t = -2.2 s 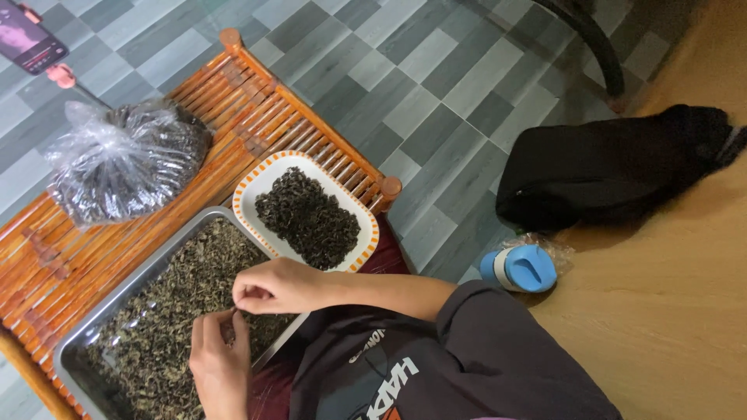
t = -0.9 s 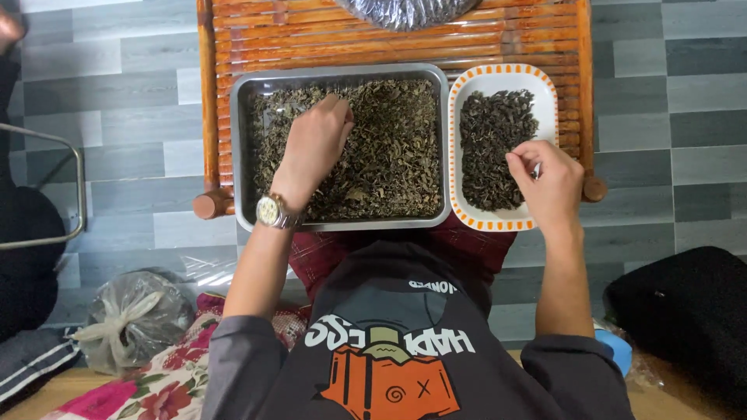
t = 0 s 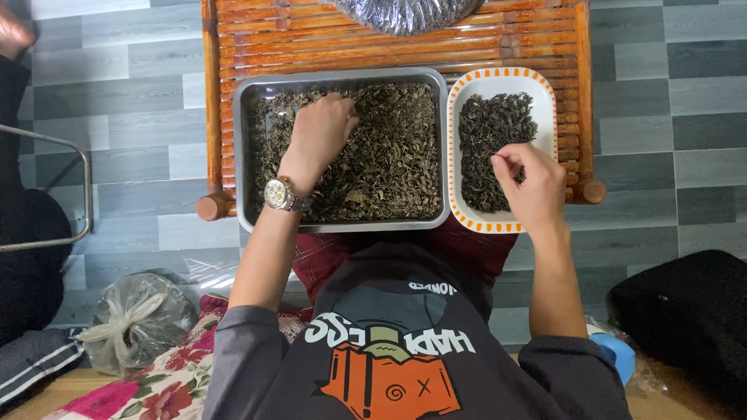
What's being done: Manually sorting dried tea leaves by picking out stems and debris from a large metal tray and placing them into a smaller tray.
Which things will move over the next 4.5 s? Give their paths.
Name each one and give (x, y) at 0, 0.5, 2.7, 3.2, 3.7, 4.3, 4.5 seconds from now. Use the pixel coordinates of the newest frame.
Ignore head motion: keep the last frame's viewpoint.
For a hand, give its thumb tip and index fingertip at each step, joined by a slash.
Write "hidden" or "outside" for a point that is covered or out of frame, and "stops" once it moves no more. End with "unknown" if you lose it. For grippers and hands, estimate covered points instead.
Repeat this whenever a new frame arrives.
left hand: (352, 123)/(345, 121) (363, 109)/(383, 96) (366, 158)/(356, 155) (365, 161)/(351, 166) (341, 161)/(341, 158) (382, 188)/(358, 165) (381, 187)/(365, 158)

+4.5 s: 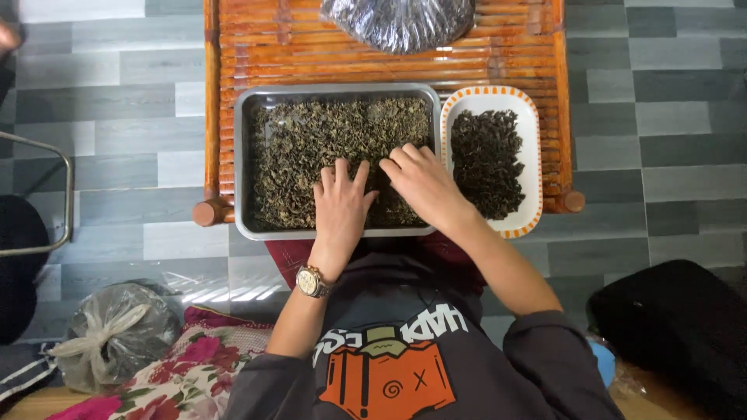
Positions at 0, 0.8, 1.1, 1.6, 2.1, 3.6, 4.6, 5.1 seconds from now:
left hand: (375, 196)/(361, 168) (371, 187)/(369, 173) (370, 187)/(366, 182) (376, 180)/(369, 182) (375, 173)/(377, 165) (386, 190)/(389, 190) stops
right hand: (393, 181)/(387, 166) (393, 177)/(389, 172) (400, 179)/(396, 175) (408, 174)/(399, 167) (424, 165)/(412, 151) (410, 188)/(411, 180) (400, 184)/(400, 183) (403, 185)/(403, 184)

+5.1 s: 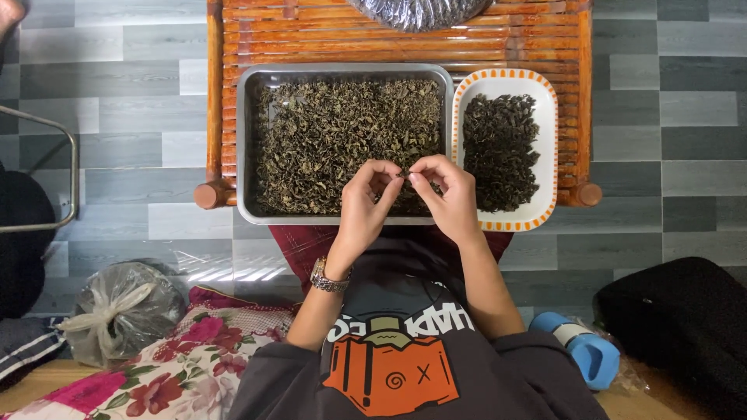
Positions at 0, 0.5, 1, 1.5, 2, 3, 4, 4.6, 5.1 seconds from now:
small dark tea leaf piece: (404, 174) (493, 159) hidden hidden hidden hidden hidden hidden hidden
left hand: (397, 178)/(398, 171) (384, 177)/(382, 171) (348, 169)/(347, 158) (376, 190)/(364, 151) (383, 179)/(369, 130) (372, 173)/(372, 141) (353, 161)/(354, 147) (367, 158)/(370, 151) (368, 163)/(368, 154)
right hand: (413, 171)/(413, 170) (495, 158)/(496, 155) (417, 189)/(422, 165) (405, 192)/(400, 155) (389, 184)/(381, 142) (401, 169)/(389, 144) (420, 159)/(408, 148) (479, 148)/(470, 141) (402, 163)/(397, 152)

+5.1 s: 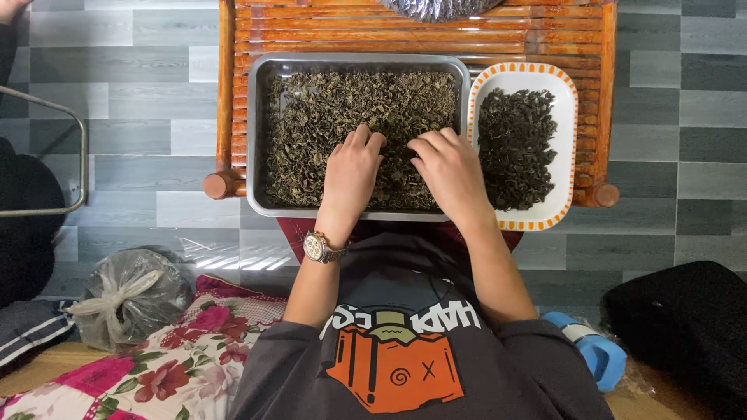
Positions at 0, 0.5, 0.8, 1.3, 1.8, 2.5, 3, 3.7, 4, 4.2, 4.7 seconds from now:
left hand: (379, 157)/(380, 148) (381, 158)/(376, 156) (376, 158)/(375, 158) (385, 152)/(384, 146) (391, 158)/(392, 148) (391, 165)/(392, 160) (372, 161)/(375, 159) (389, 155)/(388, 131) (394, 161)/(396, 135) (393, 156)/(397, 136) (404, 152)/(403, 134)
right hand: (414, 159)/(410, 147) (414, 160)/(417, 160) (468, 158)/(472, 156) (448, 157)/(447, 153) (397, 154)/(395, 151) (405, 155)/(405, 157) (416, 161)/(416, 164) (402, 156)/(396, 129) (403, 152)/(397, 132) (403, 149)/(398, 136) (412, 145)/(406, 140)

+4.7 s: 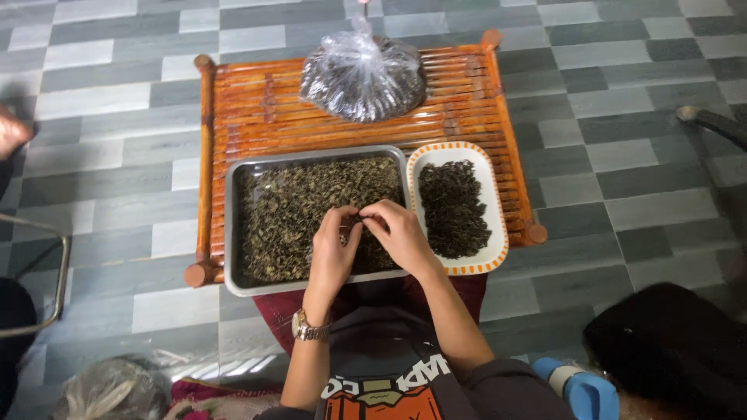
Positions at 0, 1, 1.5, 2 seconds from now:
left hand: (360, 224)/(357, 210) (359, 226)/(351, 217) (355, 228)/(350, 213) (345, 229)/(341, 215)

